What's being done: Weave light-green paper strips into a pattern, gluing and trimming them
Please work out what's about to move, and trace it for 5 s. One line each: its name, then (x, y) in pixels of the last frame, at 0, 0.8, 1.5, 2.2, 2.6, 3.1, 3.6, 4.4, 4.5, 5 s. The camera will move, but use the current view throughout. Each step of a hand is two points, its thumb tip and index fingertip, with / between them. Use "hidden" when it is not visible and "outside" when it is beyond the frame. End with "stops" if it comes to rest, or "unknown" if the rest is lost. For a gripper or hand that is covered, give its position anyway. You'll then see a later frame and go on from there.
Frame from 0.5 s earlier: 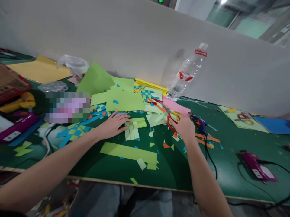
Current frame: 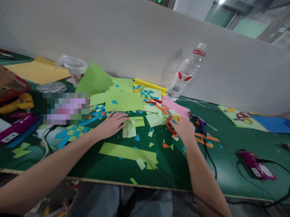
red and yellow scissors: (170, 118) (172, 120) (175, 123) stops
light-green woven paper piece: (132, 125) (136, 124) (137, 123) (137, 123) (137, 122) (135, 122) (135, 122) (136, 124) stops
right hand: (171, 120)/(177, 123) (173, 123)/(179, 126) (151, 128)/(147, 122) (163, 116)/(162, 117) (184, 110)/(181, 111) (203, 111)/(200, 113) (154, 124)/(157, 120) (152, 124)/(152, 122) (148, 127)/(148, 124) (152, 121)/(151, 123)

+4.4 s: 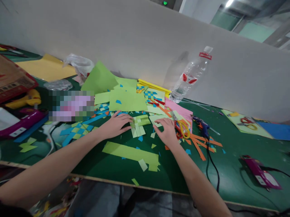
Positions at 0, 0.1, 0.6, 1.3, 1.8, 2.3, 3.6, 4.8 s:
right hand: (155, 125)/(155, 124) (151, 128)/(151, 125) (155, 123)/(154, 124) (157, 130)/(159, 123) (166, 118)/(157, 118) (158, 123)/(151, 127) (165, 119)/(164, 120) (152, 130)/(149, 127)

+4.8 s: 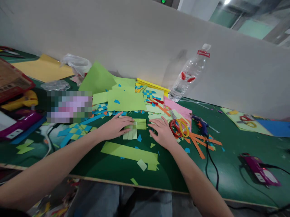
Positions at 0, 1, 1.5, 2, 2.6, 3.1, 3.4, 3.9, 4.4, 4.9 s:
dark blue glue gun: (201, 123) (201, 123) (201, 123) (201, 123) (198, 120) (200, 121) (204, 115) (156, 112) (150, 116) (149, 116)
left hand: (131, 129)/(134, 127) (133, 129)/(134, 126) (133, 125)/(137, 120) (131, 125)/(133, 126) (128, 120)/(130, 121) stops
right hand: (151, 129)/(148, 127) (141, 141)/(138, 127) (140, 146)/(138, 123) (139, 149)/(137, 125) (196, 120)/(206, 117) (197, 125)/(209, 128) (203, 121)/(211, 123) (159, 121)/(164, 112) (155, 124)/(157, 116) (156, 125)/(158, 116)

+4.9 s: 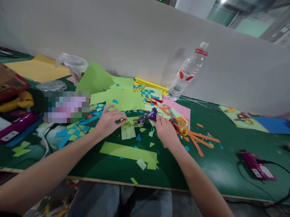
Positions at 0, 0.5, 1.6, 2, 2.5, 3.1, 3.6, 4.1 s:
dark blue glue gun: (148, 116) (148, 116) (155, 113) (177, 105) (201, 110) (197, 118) (199, 121) (199, 121)
left hand: (125, 119)/(126, 121) (126, 119)/(126, 121) (125, 120)/(126, 122) (128, 122)/(131, 122) (127, 121)/(132, 118) (128, 122)/(131, 119) (130, 127)/(133, 123) (132, 130)/(134, 125)
right hand: (155, 124)/(157, 115) (158, 123)/(157, 115) (161, 121)/(163, 112) (180, 114)/(187, 106) (197, 116)/(208, 114) (198, 120)/(206, 118) (174, 117)/(176, 117) (174, 121)/(180, 124)

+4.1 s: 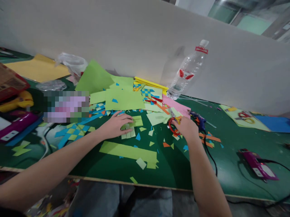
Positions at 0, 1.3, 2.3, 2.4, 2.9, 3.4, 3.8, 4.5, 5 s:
red and yellow scissors: (174, 121) (177, 112) (154, 127) (154, 127) (158, 126) (155, 125) stops
right hand: (174, 120)/(180, 123) (175, 116)/(181, 116) (158, 132)/(157, 126) (159, 132)/(157, 126) (163, 132)/(162, 126) stops

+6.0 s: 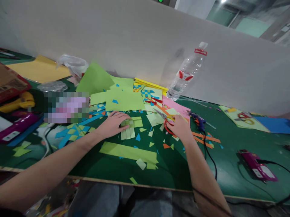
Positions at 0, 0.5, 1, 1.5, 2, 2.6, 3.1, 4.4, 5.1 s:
red and yellow scissors: (165, 119) (168, 122) (170, 125) stops
dark blue glue gun: (198, 121) (198, 121) (198, 121) (198, 121) (198, 121) (198, 121) (198, 121) (197, 118) (200, 108)
left hand: (130, 126)/(131, 120) (130, 130)/(133, 123) (128, 124)/(133, 122) (128, 124)/(132, 125) (128, 125)/(131, 124) (127, 124)/(132, 123) (128, 121)/(130, 122) stops
right hand: (167, 122)/(172, 119) (168, 124)/(173, 124) (146, 131)/(146, 124) (141, 133)/(144, 124) (139, 134)/(140, 123) (135, 140)/(135, 120) unknown

